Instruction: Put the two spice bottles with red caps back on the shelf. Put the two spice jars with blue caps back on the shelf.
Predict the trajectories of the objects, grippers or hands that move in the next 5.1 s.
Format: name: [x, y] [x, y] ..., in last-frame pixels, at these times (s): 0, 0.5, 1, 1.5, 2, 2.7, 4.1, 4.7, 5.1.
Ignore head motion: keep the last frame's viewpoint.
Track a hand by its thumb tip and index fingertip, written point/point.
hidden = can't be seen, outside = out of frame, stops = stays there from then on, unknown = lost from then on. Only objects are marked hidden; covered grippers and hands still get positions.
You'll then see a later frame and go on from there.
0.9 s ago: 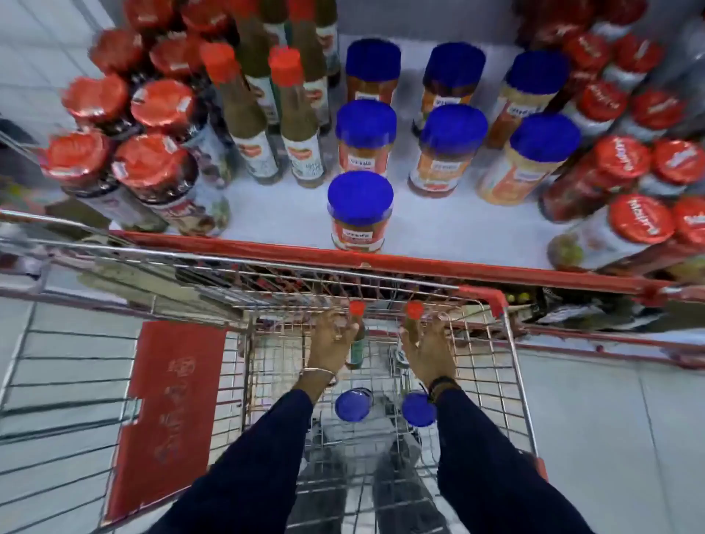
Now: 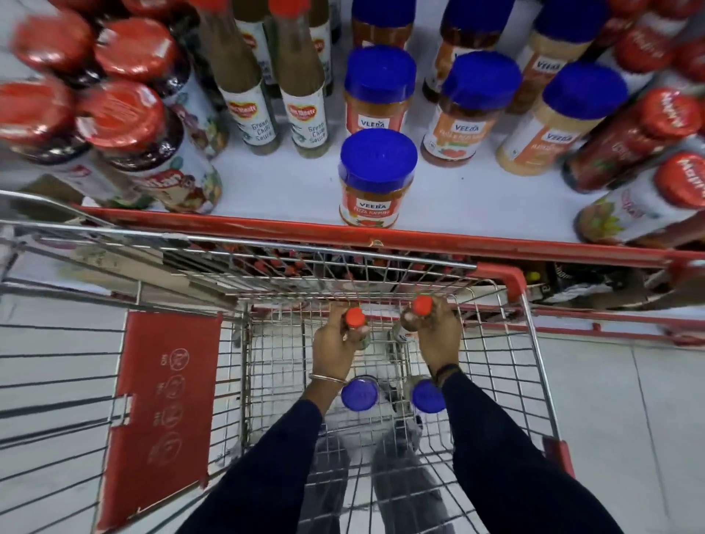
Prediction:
red-capped green sauce bottle: [357, 333] [286, 318] [185, 146] [224, 154] [228, 149] stops
red-capped green sauce bottle: [410, 323] [376, 317] [289, 131] [295, 158] [297, 152] stops
blue-capped jar with green label: [361, 393] [361, 393] [361, 393] [361, 393] [361, 393] [369, 392] [526, 179] [509, 191] [487, 189]
blue-capped jar with orange label: [425, 394] [425, 394] [425, 394] [425, 394] [425, 394] [419, 396] [620, 173] [561, 196] [571, 196]
left hand: [372, 325]/[354, 313] [293, 318]/[271, 292] [177, 121]/[129, 64] [222, 122]/[189, 71] [265, 270]/[246, 222] [373, 416]/[363, 372] [519, 204]/[547, 120] [496, 202]/[526, 131] [389, 195]/[387, 137]
right hand: [408, 316]/[416, 300] [372, 308]/[394, 268] [267, 85]/[291, 19] [263, 128]/[280, 86] [326, 278]/[349, 225] [430, 419]/[417, 376] [621, 196]/[658, 125] [582, 212]/[585, 160] [471, 202]/[490, 139]

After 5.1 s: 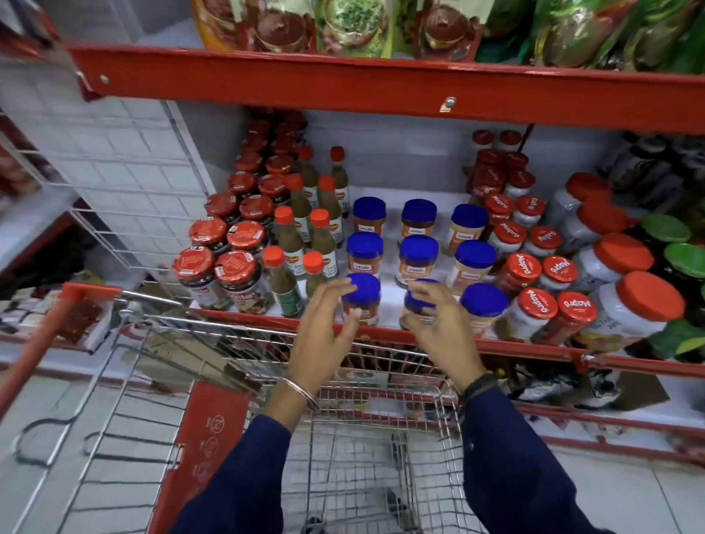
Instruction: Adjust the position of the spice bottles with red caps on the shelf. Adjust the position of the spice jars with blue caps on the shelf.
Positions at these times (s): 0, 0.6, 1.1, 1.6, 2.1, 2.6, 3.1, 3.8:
left hand: [357, 308]/[356, 283] [281, 276]/[286, 240] [291, 272]/[276, 251] [286, 275]/[278, 250] [285, 274]/[274, 251] [358, 340]/[350, 307] [394, 304]/[405, 297] [453, 341]/[452, 321]
right hand: [399, 312]/[407, 283] [305, 280]/[306, 252] [294, 277]/[314, 260] [299, 277]/[313, 265] [301, 279]/[313, 263] [402, 336]/[407, 320] [449, 316]/[439, 298] [510, 342]/[493, 326]

